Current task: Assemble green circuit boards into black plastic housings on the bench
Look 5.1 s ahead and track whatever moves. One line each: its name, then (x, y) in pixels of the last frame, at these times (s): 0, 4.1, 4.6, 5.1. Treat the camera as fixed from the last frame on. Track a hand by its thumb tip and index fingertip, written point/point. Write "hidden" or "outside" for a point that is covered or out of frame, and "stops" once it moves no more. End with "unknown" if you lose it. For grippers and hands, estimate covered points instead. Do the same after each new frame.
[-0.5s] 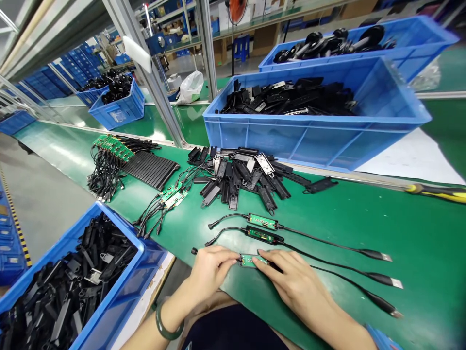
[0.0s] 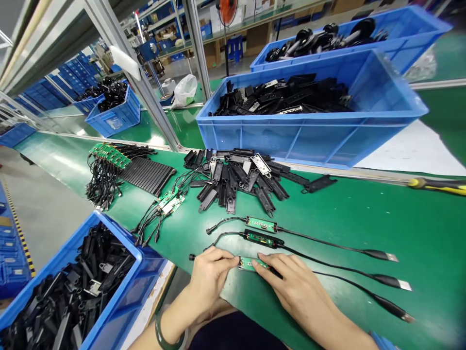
green circuit board with cables in black housing: (252, 264) (259, 224) stops
black plastic housing: hidden (198, 204) (242, 256) (250, 258)
left hand: (235, 262)/(242, 263) (194, 196)/(201, 196) (249, 254)/(257, 254) (249, 251)/(259, 253)

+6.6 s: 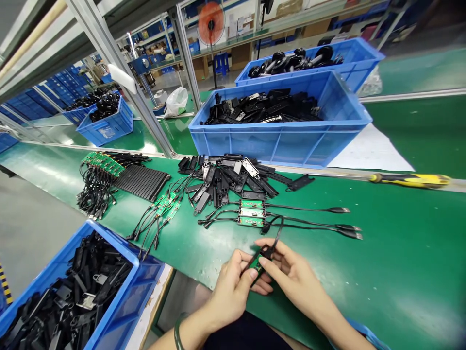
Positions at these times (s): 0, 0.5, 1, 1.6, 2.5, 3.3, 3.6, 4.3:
green circuit board with black cables: (257, 262) (261, 264) (253, 256) (253, 257) (254, 257) (247, 253) (250, 253) (251, 248)
left hand: (260, 267)/(257, 270) (259, 267)/(258, 272) (248, 254)/(253, 248) (251, 256)/(255, 251) (251, 256)/(257, 251) (229, 254)/(235, 250) (234, 250)/(240, 249) (233, 250)/(238, 244)
right hand: (258, 257)/(254, 245) (259, 260)/(259, 252) (337, 239)/(341, 228) (271, 259)/(265, 261) (279, 269)/(264, 260) (263, 260)/(247, 256) (263, 260)/(246, 255) (264, 255)/(247, 249)

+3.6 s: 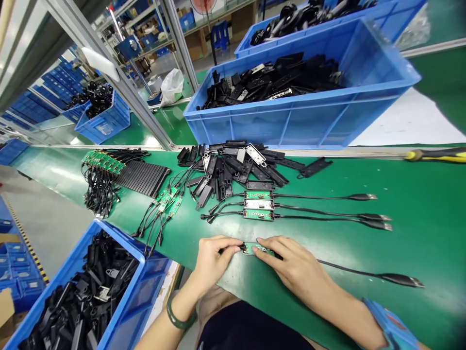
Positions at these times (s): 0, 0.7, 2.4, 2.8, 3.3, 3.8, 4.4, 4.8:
green circuit board with black cables: (256, 249) (257, 243) (256, 226) stops
green circuit board with black cables: hidden hidden hidden (273, 262) (262, 267) stops
black plastic housing: hidden hidden (200, 200) (194, 195) (240, 243) (258, 253) (258, 257) (260, 257)
left hand: (239, 246)/(245, 244) (238, 245)/(244, 238) (207, 208)/(205, 205) (201, 197)/(198, 190) (231, 237)/(238, 229) (251, 273)/(260, 250) (258, 272)/(273, 256) (259, 273)/(275, 259)

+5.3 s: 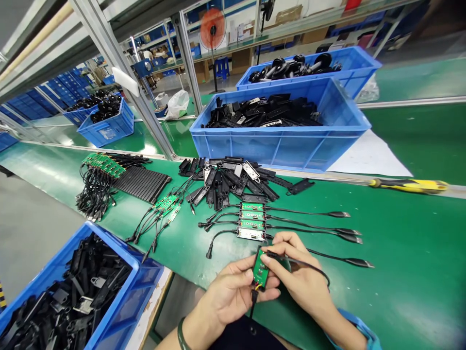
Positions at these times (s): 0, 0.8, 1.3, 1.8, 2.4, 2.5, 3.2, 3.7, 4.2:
green circuit board with black cables: (261, 268) (258, 263) (252, 263) (254, 267) (254, 268) (254, 267) (247, 267) stops
black plastic housing: (257, 262) (254, 260) (255, 262) (255, 272) (254, 272) (254, 272) hidden hidden hidden
left hand: (258, 275)/(266, 257) (258, 266)/(259, 270) (243, 263)/(253, 256) (248, 261)/(257, 258) (248, 263)/(258, 261) (248, 262)/(257, 260) (230, 264)/(237, 264) (233, 265)/(240, 266) (232, 270)/(236, 268)
right hand: (263, 254)/(262, 255) (259, 255)/(252, 251) (266, 289)/(266, 289) (264, 268)/(266, 273) (275, 274)/(259, 270) (276, 272)/(259, 269) (264, 273)/(248, 269) stops

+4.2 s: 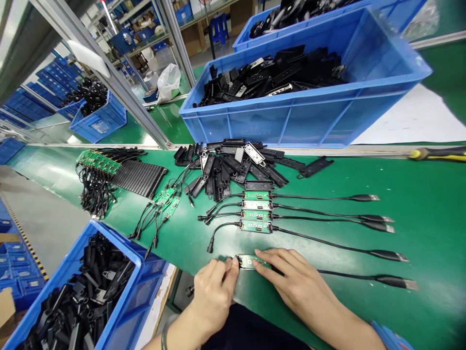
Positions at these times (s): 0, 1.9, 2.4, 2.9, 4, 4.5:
green circuit board with black cables: (250, 262) (254, 238) stops
green circuit board with black cables: hidden (126, 183) (263, 341) hidden (262, 274) (266, 271)
black plastic housing: hidden hidden hidden (192, 186) (259, 262) (261, 267)
left hand: (234, 267)/(239, 264) (131, 185)/(136, 187) (223, 327)/(238, 315) (193, 193)/(190, 198) (260, 273)/(276, 264) (266, 275)/(275, 272)

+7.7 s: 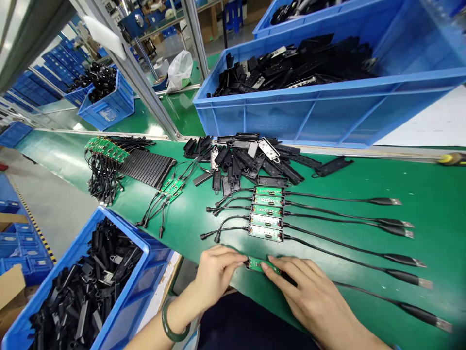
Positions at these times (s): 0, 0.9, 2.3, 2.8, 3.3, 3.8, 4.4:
green circuit board with black cables: (261, 265) (262, 263) (262, 250) stops
green circuit board with black cables: hidden hidden (158, 187) (230, 244) (291, 294) (286, 317) (277, 286)
black plastic housing: hidden hidden (180, 189) (202, 179) (254, 240) (285, 291) (276, 272)
left hand: (242, 260)/(250, 261) (244, 272)/(248, 258) (148, 208)/(164, 191) (199, 185)/(201, 175) (247, 251)/(257, 234) (279, 315)/(300, 312) (271, 277)/(283, 271)

